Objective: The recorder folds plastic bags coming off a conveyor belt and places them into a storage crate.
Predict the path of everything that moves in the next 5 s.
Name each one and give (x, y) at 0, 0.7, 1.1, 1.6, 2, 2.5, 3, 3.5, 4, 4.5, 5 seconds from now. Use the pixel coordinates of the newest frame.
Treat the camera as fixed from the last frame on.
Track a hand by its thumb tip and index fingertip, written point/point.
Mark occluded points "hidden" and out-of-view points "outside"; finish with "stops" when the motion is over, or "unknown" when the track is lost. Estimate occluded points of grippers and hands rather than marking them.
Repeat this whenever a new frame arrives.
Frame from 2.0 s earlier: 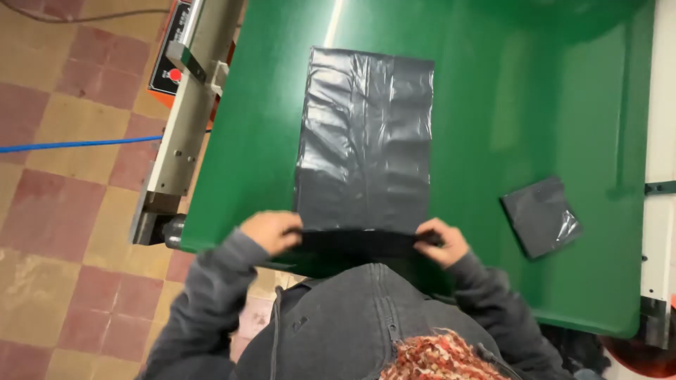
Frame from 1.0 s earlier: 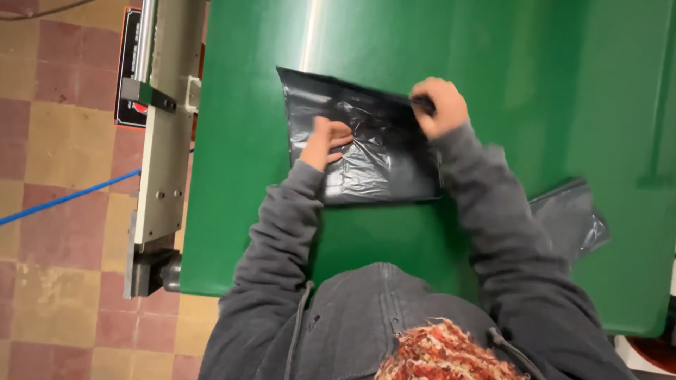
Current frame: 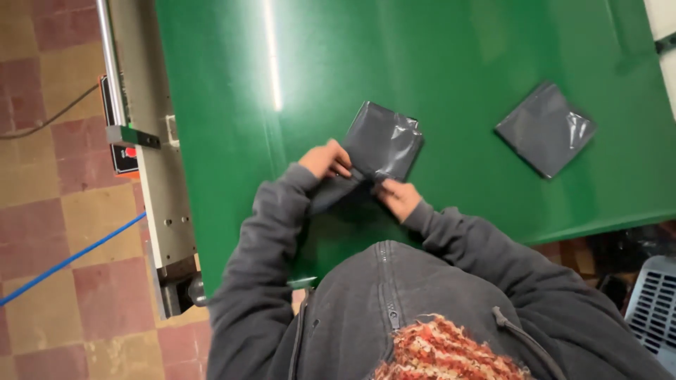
black plastic bag: (372, 156) (423, 164) (559, 134) (558, 154) outside outside hidden hidden hidden hidden hidden
black plastic bag: (545, 130) (545, 130) (554, 142) (545, 159) (668, 224) outside hidden hidden hidden hidden hidden
black plastic bag: hidden hidden hidden hidden hidden hidden hidden outside outside (578, 135) (602, 155)
left hand: (337, 146)/(346, 162) (411, 147)/(401, 141) (541, 108)/(523, 104) (546, 135)/(539, 125) outside (623, 229)/(638, 219) (585, 225)/(563, 227) (572, 213)/(555, 220) (577, 237)/(575, 215) (581, 256)/(577, 219) (574, 258)/(573, 249)
right hand: (381, 194)/(376, 190) (437, 173)/(445, 166) (585, 136)/(624, 123) (576, 149)/(621, 108) outside outside outside (629, 149)/(635, 136) (637, 130)/(668, 119) (625, 180)/(648, 168) outside

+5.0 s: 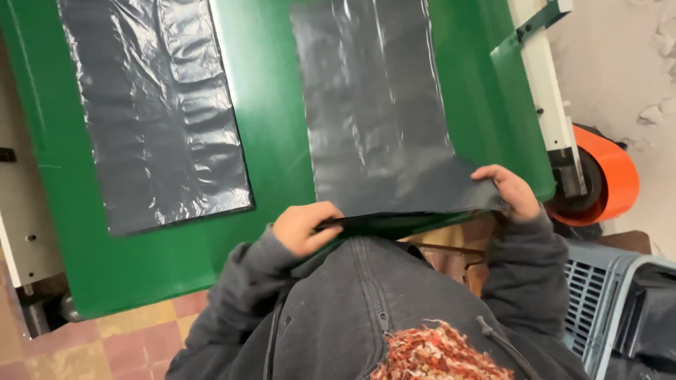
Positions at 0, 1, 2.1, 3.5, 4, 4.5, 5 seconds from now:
black plastic bag: (380, 116) (358, 100) (379, 138) (376, 123) (370, 129) stops
black plastic bag: (156, 106) (156, 106) (156, 106) (156, 106) (147, 78) (207, 129) (247, 131)
left hand: (336, 222)/(336, 213) (322, 71)/(308, 61) (344, 191)/(349, 184) (265, 170)/(234, 145) (220, 177)/(206, 164) (154, 214)/(154, 206) (164, 86)/(159, 85)
right hand: (492, 178)/(476, 167) (385, 51)/(392, 30) (372, 192)/(362, 167) (328, 139)/(324, 119) (218, 174)/(206, 146) (282, 174)/(282, 164) (258, 67)/(262, 50)

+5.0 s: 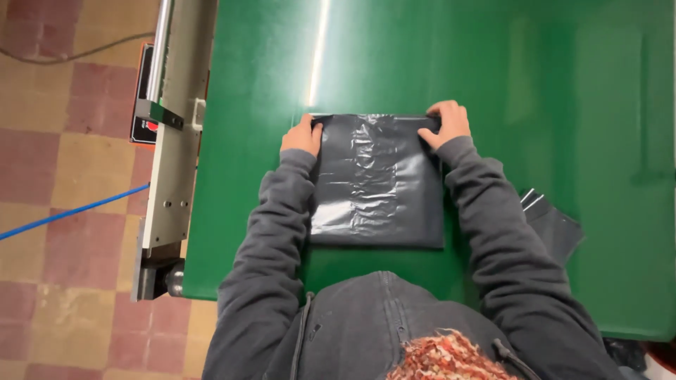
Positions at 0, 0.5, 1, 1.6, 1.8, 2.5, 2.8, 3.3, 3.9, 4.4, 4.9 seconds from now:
black plastic bag: (551, 227) (551, 227) (551, 227) (551, 227) (551, 227) (561, 213) (562, 212) (647, 294) outside outside hidden
black plastic bag: (376, 179) (370, 181) (371, 212) (388, 202) (394, 194) (552, 203) (550, 203) (636, 283) outside outside hidden
left hand: (321, 125)/(312, 121) (310, 161)/(343, 164) (328, 254)/(316, 226) (372, 185)/(369, 193) (385, 188)/(362, 179) (551, 188)/(532, 181) (563, 196)/(541, 183) (637, 296)/(664, 290) (610, 294)/(617, 286) (595, 291)/(593, 286) (564, 299)/(567, 290)
right hand: (423, 129)/(432, 114) (412, 158)/(413, 149) (423, 241)/(419, 235) (401, 228)/(400, 221) (408, 209)/(404, 205) (597, 205)/(629, 200) (584, 204)/(612, 195) (645, 289)/(657, 250) outside outside outside

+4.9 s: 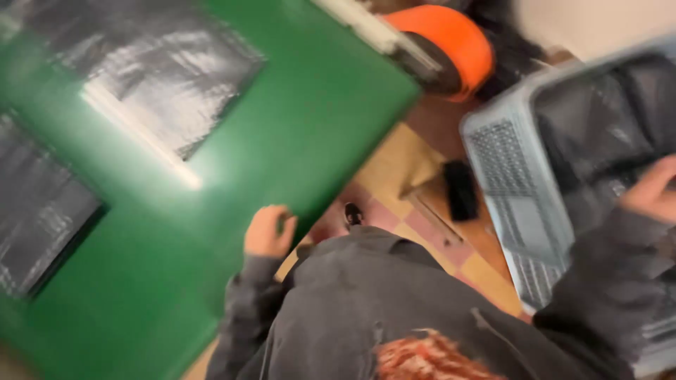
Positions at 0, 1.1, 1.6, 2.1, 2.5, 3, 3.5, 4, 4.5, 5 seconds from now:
black plastic bag: (148, 58) (221, 101) (243, 143) (246, 130) (228, 139) (259, 150) (275, 146) (292, 123) (275, 135) (294, 145)
left hand: (291, 219)/(283, 211) (274, 217)/(262, 212) (167, 149)/(163, 150) (164, 135)/(160, 141) (193, 147)/(188, 136) (208, 190)/(213, 184) (287, 195)/(288, 188) (260, 137)/(253, 140) (196, 214)/(161, 199) (150, 257)/(115, 249)
right hand: (612, 158)/(619, 147) (339, 106)/(337, 79) (281, 33)/(260, 54) (218, 71)/(195, 44) (221, 83)/(210, 72) (303, 128)/(292, 129) (301, 194)/(276, 186) (319, 134)/(316, 119) (245, 171)/(227, 145) (123, 262)/(99, 241)

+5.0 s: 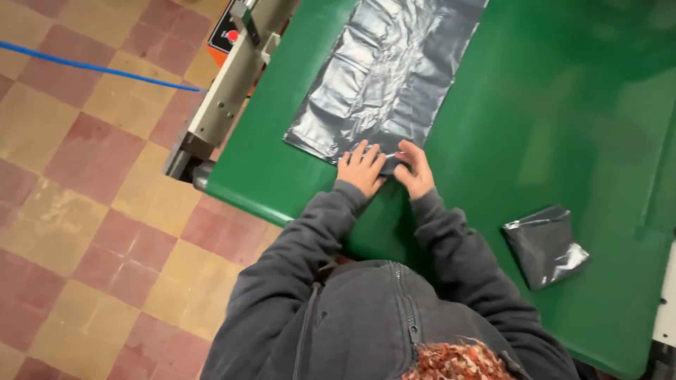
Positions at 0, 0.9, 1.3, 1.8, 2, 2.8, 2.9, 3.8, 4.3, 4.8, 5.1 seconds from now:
black plastic bag: (545, 247) (545, 247) (545, 247) (545, 247) (545, 247) (545, 247) (545, 247) (527, 297) outside outside outside
black plastic bag: (389, 74) (393, 132) (394, 124) (383, 132) (379, 139) (399, 180) (400, 176) (517, 284) outside outside outside
left hand: (385, 184)/(382, 154) (356, 61)/(348, 55) (371, 68)/(356, 57) (324, 88)/(333, 90) (336, 147)/(332, 128) (404, 159)/(391, 148) (415, 165)/(408, 153) (556, 289)/(549, 277) outside outside outside
right hand: (395, 175)/(402, 147) (450, 82)/(456, 78) (435, 86)/(443, 74) (423, 151)/(420, 141) (412, 164)/(408, 145) (417, 194)/(407, 189) (423, 198)/(421, 193) (610, 328)/(649, 316) outside outside outside

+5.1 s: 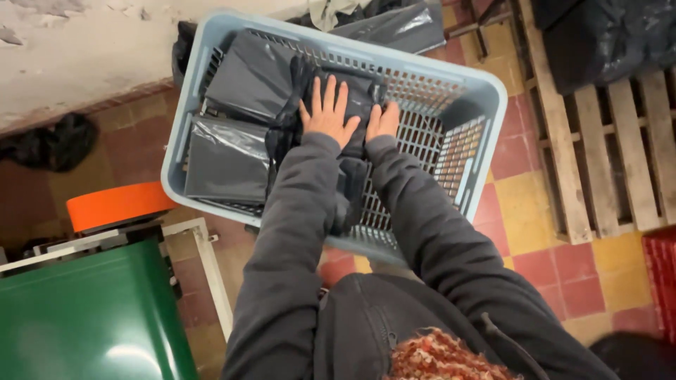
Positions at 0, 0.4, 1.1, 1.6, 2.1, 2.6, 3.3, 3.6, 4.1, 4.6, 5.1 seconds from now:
black plastic bag: hidden hidden (15, 356) outside outside (30, 359) outside outside (55, 368) (70, 334) outside
left hand: (359, 121)/(345, 82) (355, 129)/(331, 99) outside outside outside outside outside outside (82, 371)/(110, 359) (49, 353)/(62, 352) outside
right hand: (379, 106)/(386, 102) (376, 96)/(387, 93) (111, 292)/(100, 275) (111, 267)/(115, 233) (93, 301)/(96, 293) outside outside (53, 329)/(38, 344) (146, 332)/(131, 343) (114, 278)/(115, 278) outside

